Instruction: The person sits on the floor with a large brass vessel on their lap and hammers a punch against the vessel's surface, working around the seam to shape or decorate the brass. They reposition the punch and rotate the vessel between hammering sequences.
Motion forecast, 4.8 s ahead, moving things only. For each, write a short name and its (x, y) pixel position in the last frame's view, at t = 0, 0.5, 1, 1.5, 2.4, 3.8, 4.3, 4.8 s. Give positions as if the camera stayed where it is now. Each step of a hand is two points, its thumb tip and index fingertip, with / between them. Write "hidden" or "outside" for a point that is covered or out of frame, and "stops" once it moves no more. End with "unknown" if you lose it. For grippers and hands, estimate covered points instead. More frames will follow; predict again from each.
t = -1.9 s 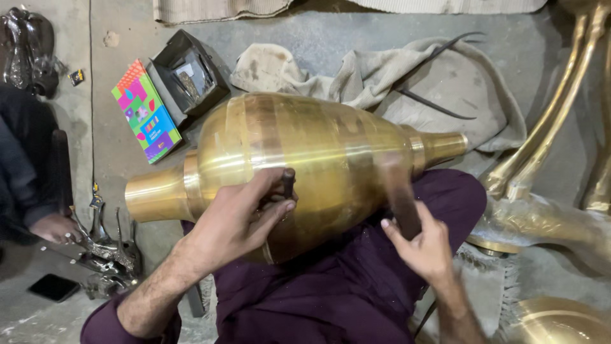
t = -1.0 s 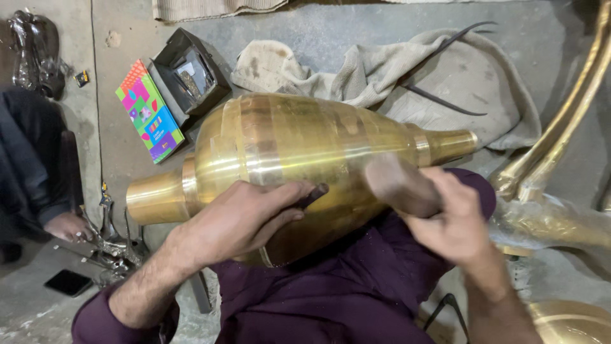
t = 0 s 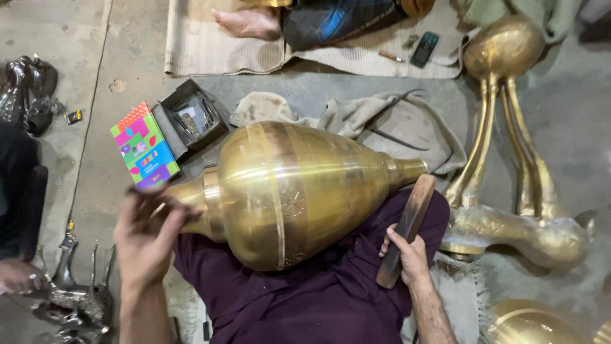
small metal punch: (164, 201) (185, 266) (183, 258) hidden hidden (339, 179) (344, 210) (344, 213)
wooden mallet stick: (406, 230) (399, 238) (401, 239) (400, 236) (403, 238) (381, 220) (379, 234) (408, 257)
left hand: (181, 212)/(166, 185) (188, 252)/(184, 241) (192, 246)/(182, 233) (173, 216)/(168, 208) (184, 241)/(175, 233) (322, 194)/(347, 176) (320, 212)/(351, 216) (317, 212)/(345, 218)
right hand: (387, 225)/(387, 224) (379, 231)/(382, 228) (381, 230)/(385, 227) (380, 228)/(382, 225) (382, 231)/(386, 227) (364, 249)/(370, 237) (366, 253)/(384, 239) (371, 242)/(385, 239)

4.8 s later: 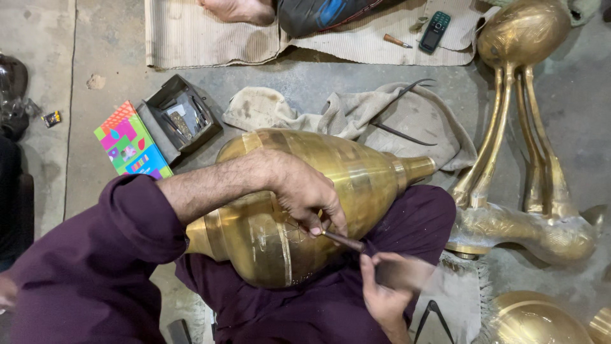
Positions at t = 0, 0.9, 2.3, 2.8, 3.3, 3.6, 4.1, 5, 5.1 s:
small metal punch: (342, 240) (335, 209) (278, 194) (267, 206) (279, 191) (287, 187) (332, 216) (330, 210) (326, 209)
wooden mallet stick: (406, 275) (390, 215) (340, 151) (309, 146) (323, 134) (410, 130) (373, 231) (419, 215) (410, 206)
left hand: (312, 241)/(343, 244) (316, 222)/(340, 202) (286, 218)/(275, 190) (284, 218)/(268, 204) (289, 214)/(280, 192) (293, 211)/(296, 180) (312, 230)/(336, 214) (310, 228)/(337, 209) (308, 226)/(336, 203)
right hand: (368, 258)/(382, 255) (382, 230)/(390, 220) (378, 158)/(376, 147) (356, 151)/(346, 137) (359, 148)/(366, 142) (398, 196)/(409, 144) (370, 257)/(382, 247) (378, 234)/(388, 229) (380, 228)/(391, 221)

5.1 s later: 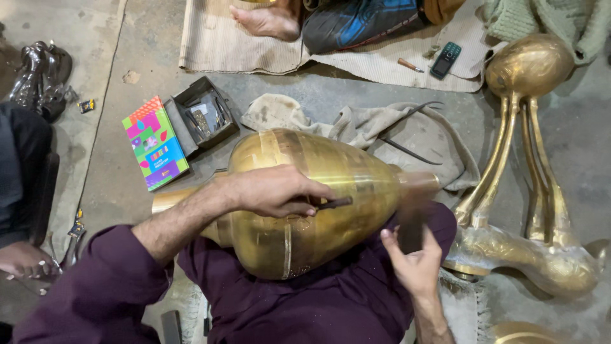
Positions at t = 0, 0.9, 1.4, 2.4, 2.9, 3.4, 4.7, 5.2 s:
small metal punch: (332, 204) (285, 189) (285, 193) (327, 197) (311, 191) (277, 198) (312, 192) (311, 190)
wooden mallet stick: (413, 215) (350, 156) (354, 152) (390, 187) (395, 154) (339, 104) (358, 193) (396, 159)
left hand: (314, 217)/(342, 199) (289, 209)/(284, 185) (292, 212)/(285, 188) (311, 214)/(329, 192) (303, 212)/(311, 185) (287, 215)/(277, 195) (306, 210)/(318, 180) (304, 212)/(311, 186)
right hand: (383, 234)/(394, 229) (392, 158)/(393, 150) (405, 168)/(410, 150) (386, 213)/(397, 200) (391, 189)/(405, 172) (366, 160)/(379, 146) (371, 218)/(378, 197) (384, 190)/(392, 164)

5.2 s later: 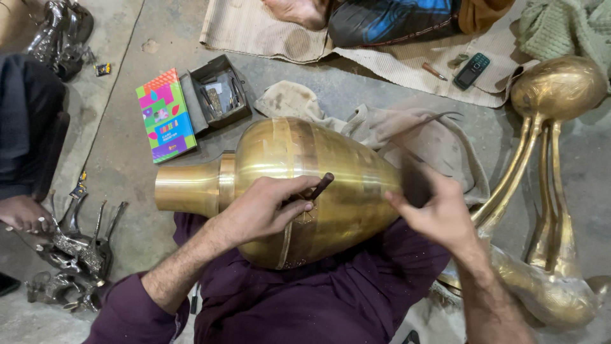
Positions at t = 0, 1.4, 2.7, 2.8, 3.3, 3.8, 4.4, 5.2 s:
small metal punch: (320, 187) (319, 197) (350, 194) (350, 191) (350, 201) (345, 186) (291, 177) hidden
wooden mallet stick: (411, 167) (385, 187) (381, 239) (370, 240) (391, 229) (409, 202) (373, 176) (367, 171)
left hand: (310, 208)/(320, 183) (314, 213)/(326, 187) (330, 208)/(355, 194) (329, 206)/(354, 191) (328, 210)/(353, 201) (323, 198)/(347, 182) (301, 197)/(291, 169) (290, 218)/(283, 203)
right hand: (394, 197)/(406, 171) (409, 201)/(406, 183) (362, 261)/(374, 258) (362, 262)/(376, 254) (377, 242)/(385, 237) (391, 219)/(404, 206) (402, 201)/(401, 181) (364, 152)/(377, 144)

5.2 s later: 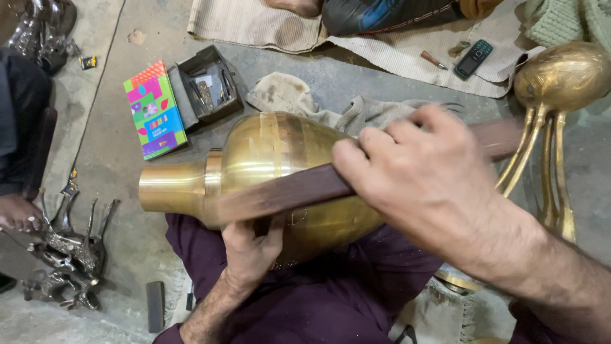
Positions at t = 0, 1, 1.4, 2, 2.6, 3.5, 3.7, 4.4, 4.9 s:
small metal punch: hidden (307, 174) (277, 208) hidden hidden (290, 186) (298, 182) (335, 186) (332, 187)
wooden mallet stick: (353, 176) (398, 128) (371, 170) (343, 185) (302, 179) (353, 151) (354, 153) (377, 185) (389, 191)
left hand: (280, 219)/(272, 204) (304, 197)/(309, 168) (292, 211)/(283, 195) (282, 219)/(278, 205) (285, 212)/(276, 194) (295, 203)/(289, 179) (300, 200)/(299, 173) (317, 205)/(336, 182) (316, 206)/(333, 182)
right hand: (351, 155)/(364, 146) (397, 165)/(415, 151) (394, 186)/(399, 165) (346, 169)/(364, 160) (361, 170)/(354, 150) (378, 149)/(380, 140) (383, 154)/(381, 145) (389, 212)/(396, 196) (380, 224)/(393, 208)

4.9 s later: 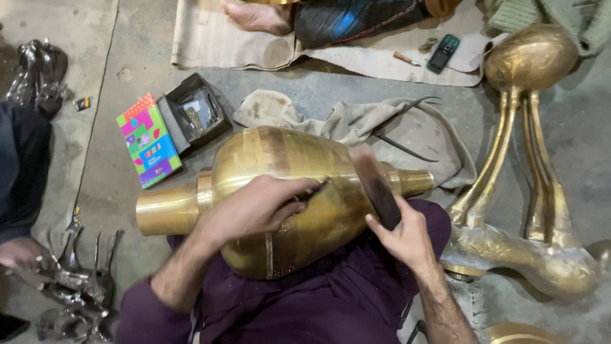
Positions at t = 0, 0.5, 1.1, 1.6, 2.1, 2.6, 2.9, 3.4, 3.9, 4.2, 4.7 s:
small metal punch: (316, 190) (272, 211) (286, 194) (302, 191) (328, 200) (334, 220) (334, 229) (277, 198) (291, 194) (307, 193) (329, 209)
wooden mallet stick: (376, 188) (324, 169) (333, 160) (350, 173) (390, 200) (413, 242) (368, 237) (381, 156) (342, 163) (376, 166) (372, 214)
left hand: (303, 209)/(316, 185) (277, 220)/(270, 198) (289, 215)/(286, 195) (300, 209)/(302, 186) (309, 217)/(328, 198) (309, 228)/(341, 218) (308, 230)/(339, 224) (283, 221)/(276, 192) (289, 219)/(290, 194) (300, 215)/(308, 192) (308, 225)/(331, 205)
right hand: (372, 221)/(383, 204) (361, 160)/(351, 151) (367, 168)/(367, 161) (377, 188)/(374, 167) (376, 216)/(385, 210) (365, 244)/(371, 245) (358, 246)/(366, 245) (369, 192)/(376, 168) (366, 181)/(365, 163) (374, 196)/(382, 181) (370, 227)/(382, 219)

